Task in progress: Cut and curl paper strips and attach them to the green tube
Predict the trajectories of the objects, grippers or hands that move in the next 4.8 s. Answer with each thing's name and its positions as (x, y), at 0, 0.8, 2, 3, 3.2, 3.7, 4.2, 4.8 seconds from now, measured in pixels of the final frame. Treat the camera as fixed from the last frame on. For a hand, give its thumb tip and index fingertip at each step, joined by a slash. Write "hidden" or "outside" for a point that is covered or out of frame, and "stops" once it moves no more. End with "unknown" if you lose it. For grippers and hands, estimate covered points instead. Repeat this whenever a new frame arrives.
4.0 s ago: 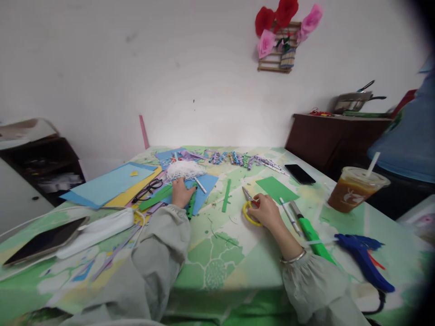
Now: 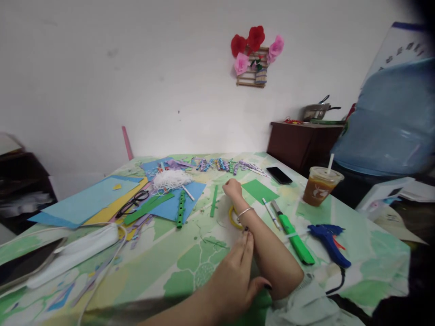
scissors with yellow and red handles: (234, 215) (234, 215) (234, 215) (234, 215) (234, 215) (229, 208) (229, 205) (145, 250)
wide purple paper strip: hidden hidden (138, 199) (153, 214) (159, 211) (162, 212) (187, 211) (145, 210)
left hand: (270, 282)/(253, 238) (240, 218)/(238, 213) (128, 197)/(131, 199) (149, 212)/(147, 208) (150, 214)/(151, 207) (152, 214)/(152, 213) (182, 204)/(179, 201) (137, 209)/(133, 205)
right hand: (223, 185)/(226, 182) (214, 178)/(212, 176) (228, 209)/(225, 205) (227, 212)/(224, 206) (229, 212)/(225, 206) (238, 212)/(241, 208) (234, 213)/(240, 202) (164, 264)/(172, 246)

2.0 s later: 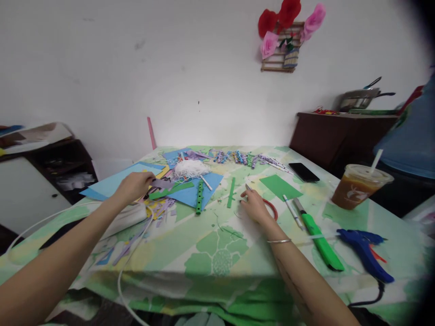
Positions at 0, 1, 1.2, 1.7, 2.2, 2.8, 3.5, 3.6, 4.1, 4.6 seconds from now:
scissors with yellow and red handles: (263, 204) (263, 204) (263, 204) (253, 201) (253, 200) (200, 232) (183, 237) stops
wide purple paper strip: (162, 184) (175, 199) (180, 197) (184, 197) (206, 199) (169, 194) (162, 197) stops
left hand: (154, 181)/(156, 183) (171, 196)/(170, 193) (173, 198)/(174, 193) (176, 198)/(175, 198) (202, 192)/(199, 189) (163, 192)/(159, 188) (156, 192)/(151, 185) (156, 191)/(152, 185) (158, 193)/(154, 185) (160, 200)/(159, 192)
right hand: (245, 202)/(242, 197) (244, 205)/(241, 199) (246, 205)/(242, 199) (256, 207)/(259, 203) (252, 207)/(258, 197) (186, 244)/(193, 229) (168, 254)/(178, 234) (168, 254)/(177, 234) (172, 255)/(178, 238) (168, 258)/(177, 237)

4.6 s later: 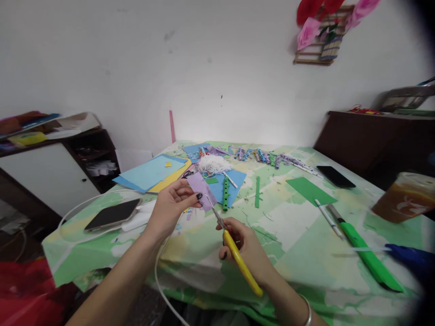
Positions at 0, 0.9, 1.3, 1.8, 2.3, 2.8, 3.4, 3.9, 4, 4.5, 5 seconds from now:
scissors with yellow and red handles: (228, 238) (227, 238) (227, 237) (227, 238) (228, 238) (227, 237) (227, 237) (241, 229) (240, 232) (249, 205) (244, 239)
wide purple paper strip: (203, 192) (204, 195) (205, 197) (206, 198) (211, 204) (210, 205) (211, 207) (204, 198) (207, 201) (219, 216) (221, 202)
left hand: (202, 195)/(198, 187) (205, 199)/(200, 190) (205, 199)/(198, 182) (207, 201)/(202, 178) (211, 206)/(207, 178) (210, 207)/(208, 179) (211, 209)/(209, 180) (204, 196)/(207, 193) (208, 196)/(211, 197) (221, 209)/(224, 210) (220, 195)/(219, 205)
right hand: (214, 255)/(218, 234) (213, 250)/(214, 234) (213, 246)/(216, 234) (212, 248)/(215, 236) (213, 244)/(216, 232) (212, 244)/(215, 234) (209, 243)/(215, 233) (227, 235)/(229, 227) (226, 242)/(227, 229) (231, 207)/(233, 198) (225, 245)/(230, 232)

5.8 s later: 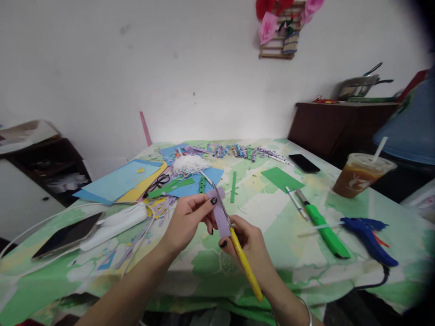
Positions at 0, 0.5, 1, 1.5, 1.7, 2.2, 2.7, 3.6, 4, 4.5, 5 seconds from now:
scissors with yellow and red handles: (234, 237) (249, 242) (263, 209) (257, 193) (255, 191) (260, 187) (260, 187) (254, 194) (253, 184) (248, 198) (247, 197)
wide purple paper strip: (220, 212) (236, 215) (198, 229) hidden hidden hidden hidden hidden hidden hidden hidden
small purple paper piece: hidden hidden (238, 214) (238, 209) (236, 196) (241, 193) (245, 194) (236, 187) (228, 179) stops
left hand: (219, 200)/(218, 214) (236, 201)/(232, 215) (204, 206)/(204, 203) (238, 212)/(236, 210) (238, 193)/(235, 195) (234, 200)/(240, 201) (239, 199)/(245, 200) (233, 188)/(231, 187) (228, 181)/(225, 179) stops
right hand: (215, 239)/(221, 236) (230, 242)/(235, 240) (258, 209)/(259, 207) (257, 193)/(259, 193) (260, 196)/(257, 193) (242, 193)/(239, 192) (244, 194)/(242, 196) (259, 202)/(260, 191) (250, 199)/(242, 181) (244, 211)/(243, 203) (242, 212)/(242, 204)

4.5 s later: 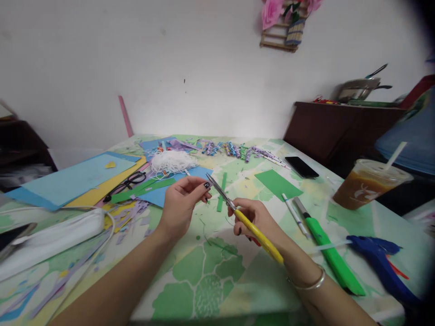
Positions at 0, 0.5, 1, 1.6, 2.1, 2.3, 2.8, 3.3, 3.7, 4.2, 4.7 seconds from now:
scissors with yellow and red handles: (239, 214) (237, 214) (237, 214) (243, 203) (251, 202) (263, 199) stops
small purple paper piece: (209, 184) (209, 184) (209, 184) (211, 188) (220, 196) (226, 199) (236, 207) (236, 207) (233, 204) stops
left hand: (210, 186)/(207, 183) (212, 186)/(208, 182) (212, 186)/(208, 183) (211, 185)/(208, 183) (219, 193)/(218, 189) (225, 197)/(223, 192) (235, 214)/(235, 201) (231, 213)/(234, 213) (229, 207)/(226, 208) (231, 207)/(229, 202) (230, 207)/(228, 203)
right hand: (231, 230)/(232, 218) (230, 231)/(230, 218) (229, 230)/(230, 219) (235, 208)/(239, 204) (257, 200)/(255, 203) (233, 201)/(232, 198) (235, 204)/(236, 202) (236, 206)/(234, 203) stops

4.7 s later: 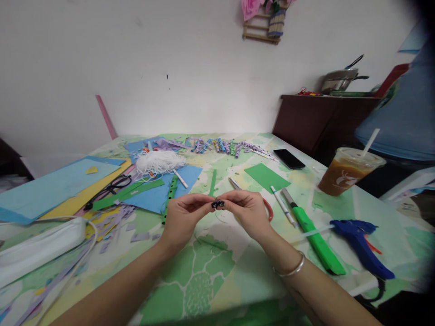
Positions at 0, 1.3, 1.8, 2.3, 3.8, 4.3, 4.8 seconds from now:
scissors with yellow and red handles: (243, 192) (243, 192) (243, 192) (243, 192) (219, 205) (216, 209) (216, 208)
small purple paper piece: (217, 201) (221, 206) (221, 208) (218, 212) (198, 185) (202, 191) (198, 187)
left hand: (217, 203)/(215, 200) (218, 206)/(219, 204) (217, 210)/(218, 219) (220, 210)/(220, 210) (199, 184)/(196, 186) (205, 191)/(203, 190) (202, 188)/(201, 189)
right hand: (219, 202)/(217, 201) (226, 203)/(223, 208) (221, 208)/(222, 214) (212, 208)/(216, 219) (211, 219)/(217, 199) stops

